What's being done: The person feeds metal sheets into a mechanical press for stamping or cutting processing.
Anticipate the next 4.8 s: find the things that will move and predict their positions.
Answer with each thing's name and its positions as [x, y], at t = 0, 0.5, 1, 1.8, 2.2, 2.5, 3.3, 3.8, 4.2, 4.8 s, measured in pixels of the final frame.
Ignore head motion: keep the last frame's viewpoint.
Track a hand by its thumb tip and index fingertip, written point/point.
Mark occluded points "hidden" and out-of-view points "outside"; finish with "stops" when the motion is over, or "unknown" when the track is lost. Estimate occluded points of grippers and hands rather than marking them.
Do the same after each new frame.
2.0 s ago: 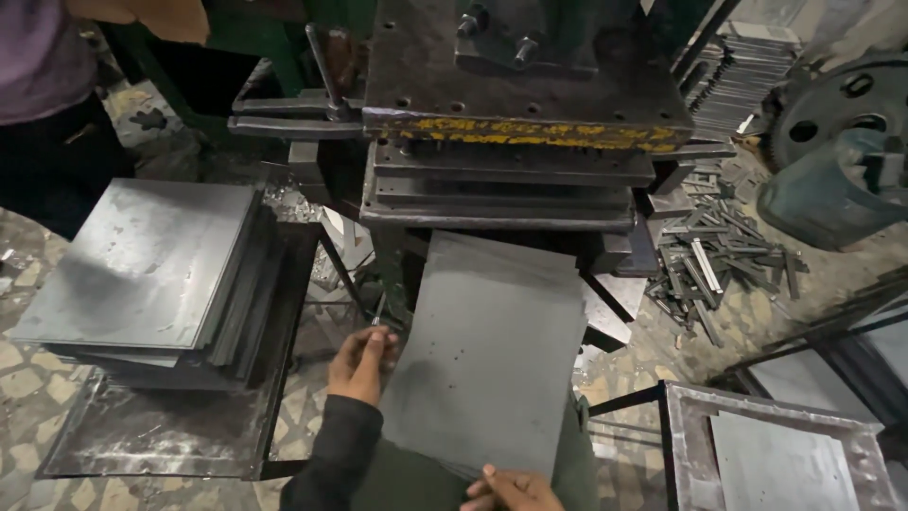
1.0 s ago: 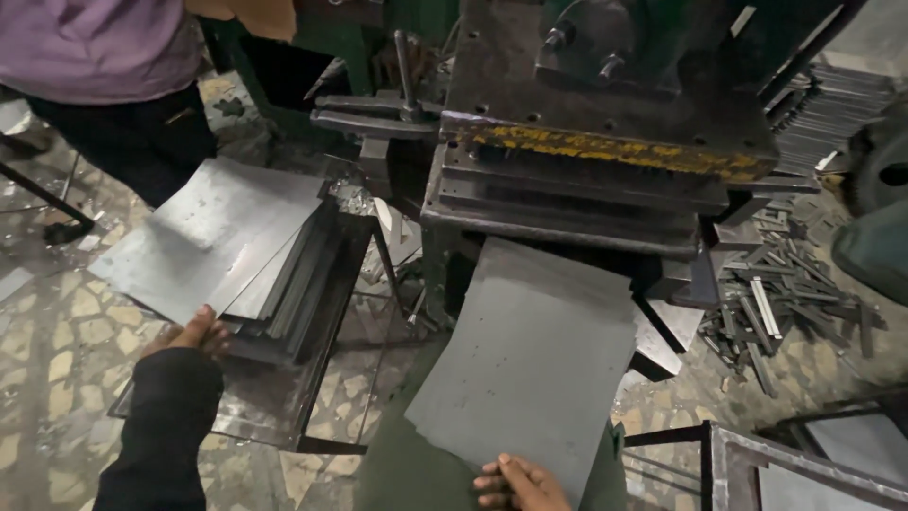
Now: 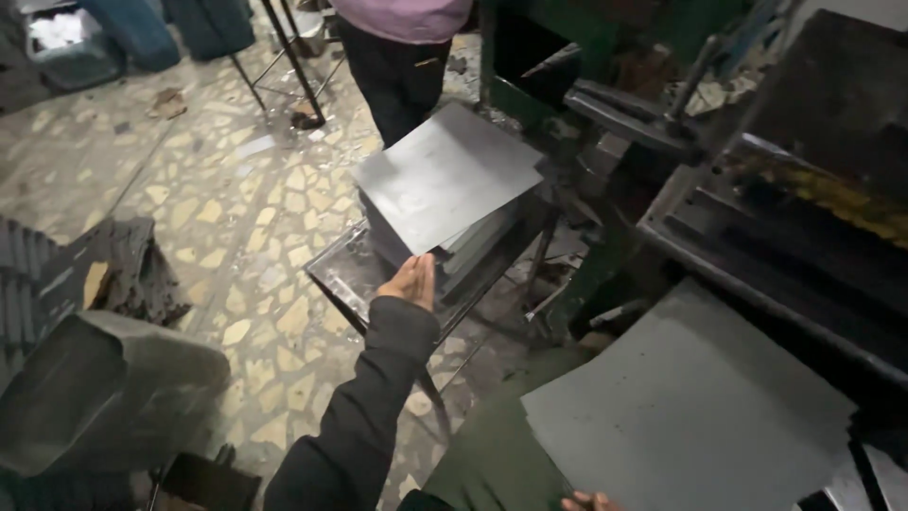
gray square metal sheet: [447, 176] [428, 175] [428, 180] [432, 179] [432, 186] [438, 200] [420, 204] [416, 150] [431, 262] [662, 371]
left hand: [408, 273]/[413, 258] [406, 275]/[405, 263] [406, 258]/[412, 263] [404, 260]/[423, 271] [400, 246]/[409, 260] [405, 263]/[411, 272] [397, 260]/[400, 268] [401, 231]/[397, 256] [444, 312]/[452, 318] [650, 471]/[655, 460]

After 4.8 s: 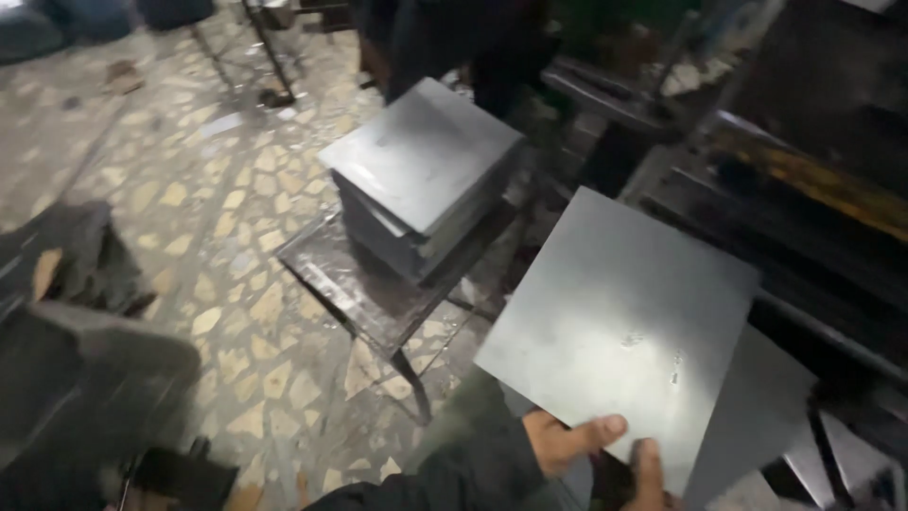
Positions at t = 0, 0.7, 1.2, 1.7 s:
gray square metal sheet: [624, 334] [761, 307] [764, 275] [777, 277]
left hand: [612, 427]/[617, 417] [644, 289]/[644, 274] [667, 243]/[665, 252] [679, 246]/[675, 255]
right hand: [648, 442]/[644, 437] [814, 395]/[811, 378] [816, 331]/[816, 327] [831, 334]/[823, 328]

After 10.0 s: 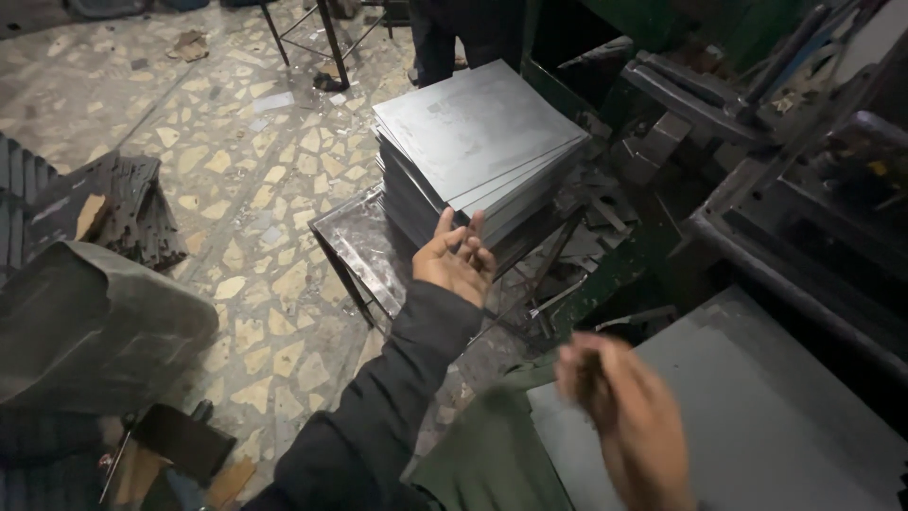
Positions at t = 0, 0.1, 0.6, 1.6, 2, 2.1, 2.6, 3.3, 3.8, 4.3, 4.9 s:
gray square metal sheet: [478, 132] [478, 132] [473, 129] [459, 118] [454, 128] [459, 134] [471, 141] [467, 144] [469, 147] stops
left hand: [460, 236]/[446, 208] [460, 236]/[453, 208] [440, 211]/[453, 221] [406, 178]/[408, 188] [409, 188]/[416, 201] [406, 175]/[411, 188] [422, 178]/[407, 179] [347, 132]/[354, 136] [346, 134]/[351, 139] [350, 123]/[354, 138] [390, 151]/[344, 134]
right hand: [605, 321]/[570, 316] [574, 275]/[545, 273] [461, 240]/[454, 196] [463, 266]/[457, 195] [469, 239]/[463, 203] [467, 238]/[464, 209] [472, 248]/[468, 231] [448, 247]/[448, 229] [455, 248]/[448, 232] [461, 249]/[450, 230] [472, 252]/[463, 231]

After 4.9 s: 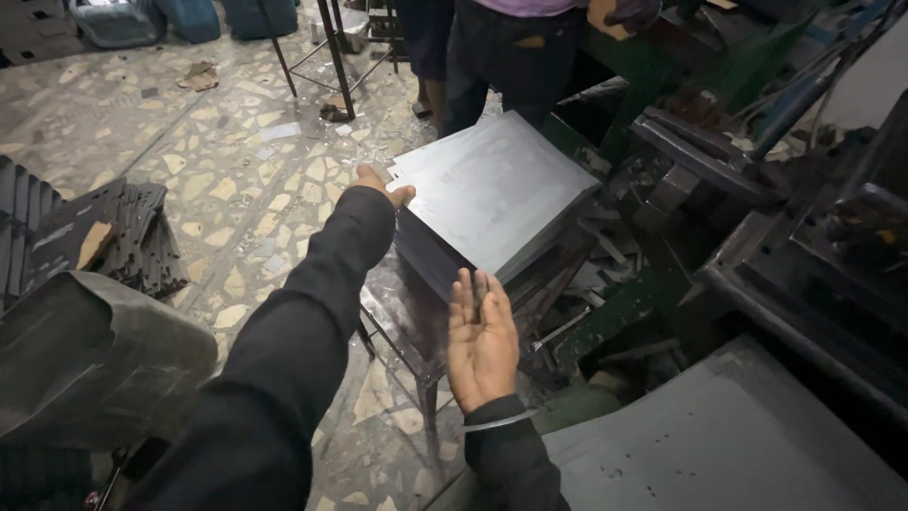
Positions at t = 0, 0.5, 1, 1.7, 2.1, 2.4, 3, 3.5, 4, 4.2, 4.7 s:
gray square metal sheet: [494, 189] [492, 191] [490, 193] [492, 198] [492, 199] [493, 196] [490, 200] [442, 207] [416, 194] [491, 224] [799, 430]
left hand: [409, 192]/[365, 174] [412, 195]/[391, 179] [417, 207]/[400, 196] [401, 239]/[412, 231] [416, 223]/[409, 196] [418, 222]/[407, 192] [416, 222]/[406, 194] [360, 225]/[355, 211] [329, 215]/[332, 213] [384, 248]/[393, 243] [666, 409]/[666, 397]
right hand: [495, 296]/[485, 274] [501, 303]/[497, 277] [508, 303]/[503, 290] [528, 302]/[525, 289] [527, 300]/[526, 289] [528, 297]/[530, 287] [530, 298]/[532, 288] [496, 289]/[479, 284] [495, 332]/[480, 322] [539, 402]/[529, 381] outside

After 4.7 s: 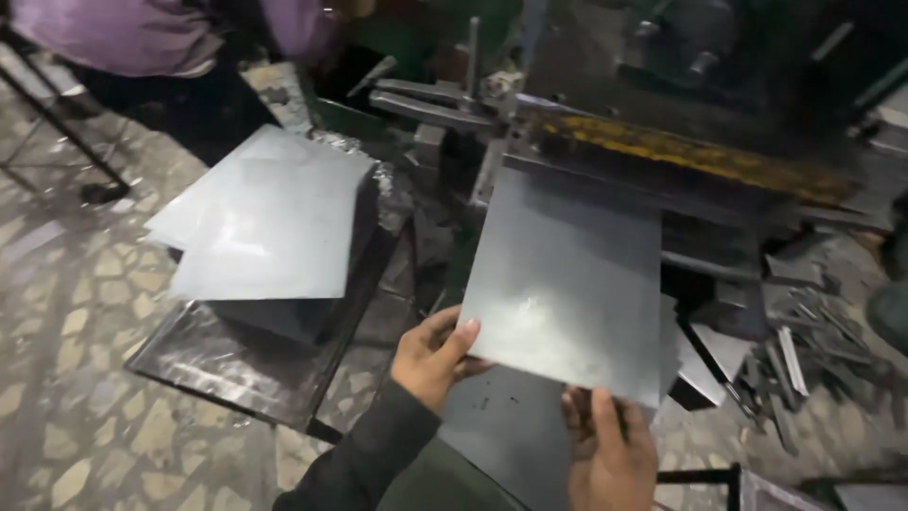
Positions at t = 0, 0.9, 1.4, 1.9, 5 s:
gray square metal sheet: [567, 284] [623, 213] [641, 222] [646, 223] [532, 469]
gray square metal sheet: [272, 227] [272, 227] [272, 227] [272, 227] [587, 318]
left hand: [469, 321]/[478, 310] [532, 212]/[533, 220] [545, 217]/[546, 225] [552, 220]/[552, 228] [517, 384]/[521, 371]
right hand: [604, 393]/[602, 384] [646, 249]/[645, 246] [659, 253]/[657, 250] [667, 257]/[665, 257] [626, 442]/[630, 421]

